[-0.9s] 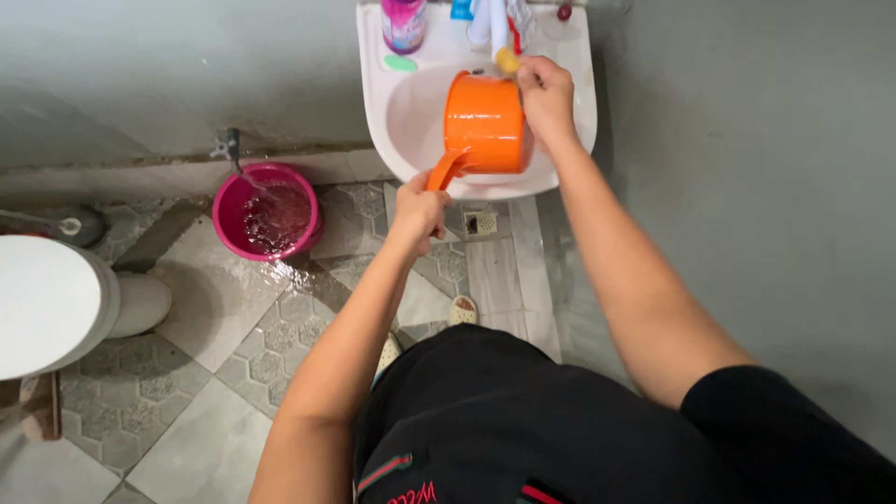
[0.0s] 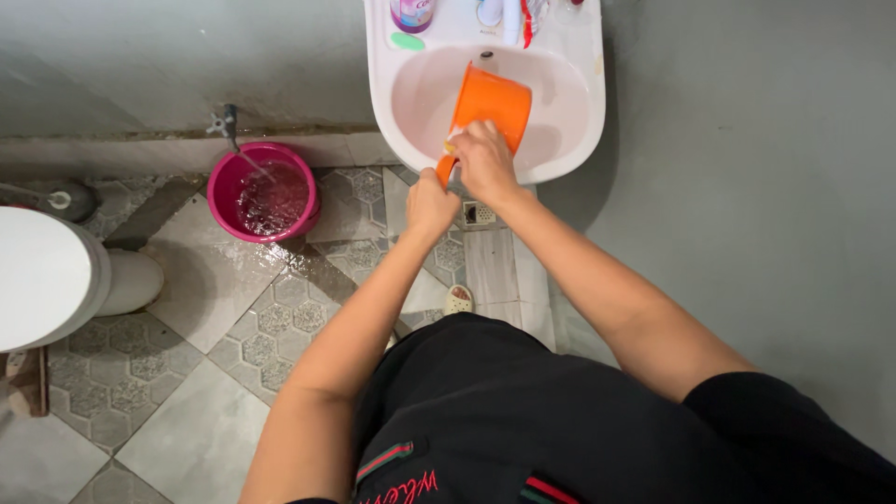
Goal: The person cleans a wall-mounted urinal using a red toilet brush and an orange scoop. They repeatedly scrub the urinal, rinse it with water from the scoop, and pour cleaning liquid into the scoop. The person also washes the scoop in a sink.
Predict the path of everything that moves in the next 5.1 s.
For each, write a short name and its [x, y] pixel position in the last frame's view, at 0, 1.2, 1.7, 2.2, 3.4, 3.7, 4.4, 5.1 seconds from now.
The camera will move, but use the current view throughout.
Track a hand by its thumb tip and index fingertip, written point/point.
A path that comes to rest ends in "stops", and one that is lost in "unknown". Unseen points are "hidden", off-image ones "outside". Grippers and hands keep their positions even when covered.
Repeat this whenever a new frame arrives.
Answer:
orange plastic scoop: [491, 112] [484, 115] [481, 125] [478, 130] [476, 133] [464, 137] [469, 130] [472, 122]
yellow sponge: [454, 144] [478, 110] [486, 116] [504, 121] [502, 79] [489, 77] [467, 119] [502, 89]
left hand: [445, 192]/[435, 181] [436, 197]/[429, 183] [430, 200]/[429, 183] [426, 205]/[424, 195] [435, 210]/[444, 224] [432, 209]/[431, 209] [452, 186]/[431, 193] [453, 180]/[432, 187]
right hand: [455, 160]/[447, 149] [497, 127]/[476, 116] [494, 142]/[480, 130] [513, 147]/[500, 135] [515, 89]/[507, 69] [490, 97]/[479, 81] [479, 116]/[472, 110] [510, 91]/[507, 89]

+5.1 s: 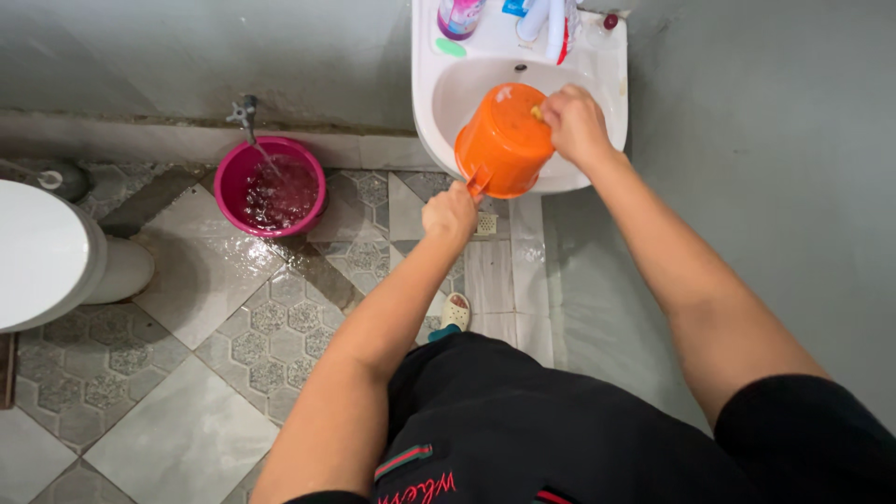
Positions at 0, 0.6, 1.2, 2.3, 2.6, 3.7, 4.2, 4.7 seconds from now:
orange plastic scoop: [504, 140] [502, 138] [508, 141] [504, 122] [512, 127] [517, 130] [518, 127] [507, 126]
yellow sponge: [539, 112] [524, 106] [540, 107] [568, 100] [553, 111] [545, 65] [544, 62] [518, 110]
left hand: [480, 194]/[458, 199] [480, 195]/[456, 198] [483, 195]/[459, 198] [500, 178]/[478, 203] [514, 192]/[495, 210] stops
right hand: [547, 114]/[544, 113] [538, 114]/[534, 106] [544, 105]/[543, 105] [570, 120]/[569, 104] [555, 125]/[548, 117] [549, 85]/[547, 79] [549, 84]/[547, 81] [539, 116]/[529, 113]

